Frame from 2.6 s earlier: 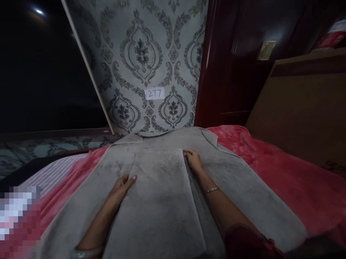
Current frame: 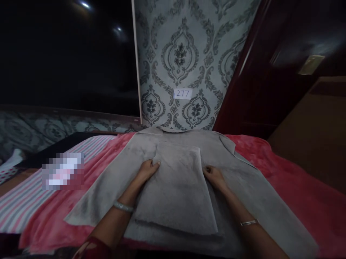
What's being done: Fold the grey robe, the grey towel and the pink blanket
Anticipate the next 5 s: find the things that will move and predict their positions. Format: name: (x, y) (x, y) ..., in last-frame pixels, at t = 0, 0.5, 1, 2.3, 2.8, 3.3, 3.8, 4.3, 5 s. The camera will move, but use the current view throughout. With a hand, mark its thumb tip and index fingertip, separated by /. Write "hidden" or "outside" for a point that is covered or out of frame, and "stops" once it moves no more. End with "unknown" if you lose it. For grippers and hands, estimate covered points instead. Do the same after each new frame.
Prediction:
right hand: (202, 169)/(201, 170) (199, 160)/(199, 162) (201, 159)/(204, 164) (205, 175)/(204, 167) (198, 167)/(194, 158) (196, 158)/(194, 151) (181, 154)/(182, 147) (183, 157)/(184, 151) (182, 179)/(182, 167)

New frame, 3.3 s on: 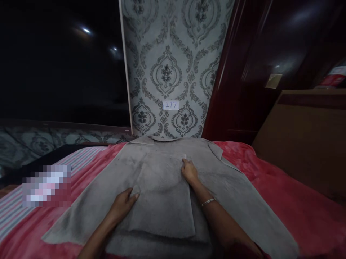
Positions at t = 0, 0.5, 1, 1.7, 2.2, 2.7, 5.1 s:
small folded grey towel: (164, 191) (168, 196) (168, 196) (168, 196) (168, 196) (165, 197) hidden
left hand: (140, 192)/(139, 195) (166, 173)/(163, 162) (168, 176)/(164, 165) (172, 169)/(171, 162) (165, 177)/(167, 169) (144, 180)/(143, 174) unknown
right hand: (185, 166)/(183, 159) (170, 163)/(172, 156) (173, 166)/(174, 160) (171, 189)/(172, 176) (192, 223)/(184, 209) (197, 195)/(197, 185) unknown

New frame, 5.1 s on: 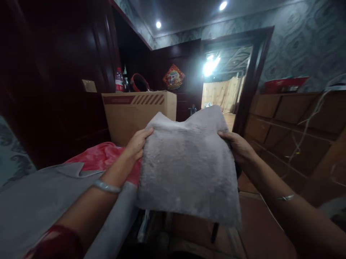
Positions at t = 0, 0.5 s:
small folded grey towel: (188, 165) (198, 167)
right hand: (215, 134)/(210, 135) (215, 147)/(213, 150)

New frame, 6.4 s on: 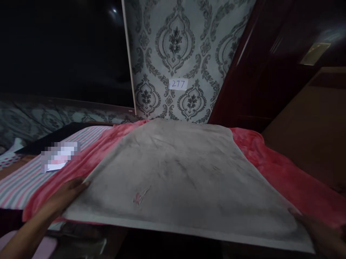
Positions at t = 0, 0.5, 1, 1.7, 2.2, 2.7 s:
large grey fleece robe: (181, 169) (177, 165) (174, 158) (179, 158) (177, 158) hidden
right hand: (289, 203)/(287, 207) (247, 174)/(246, 171) (205, 156)/(203, 154) stops

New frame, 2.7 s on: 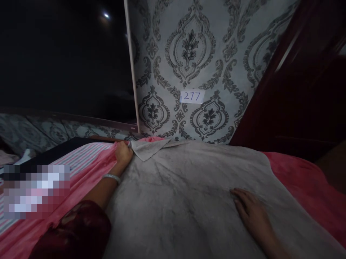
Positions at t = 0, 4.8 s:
right hand: (235, 198)/(229, 193) (282, 176)/(280, 174)

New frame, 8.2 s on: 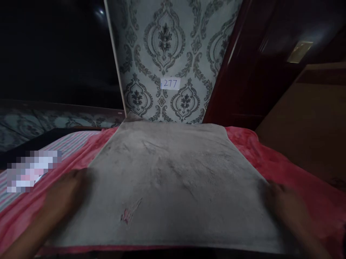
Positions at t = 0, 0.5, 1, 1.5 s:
left hand: (90, 177)/(92, 174) (167, 153)/(168, 146) unknown
right hand: (262, 185)/(258, 181) (182, 150)/(179, 144) (224, 147)/(223, 143) (174, 159)/(170, 151)

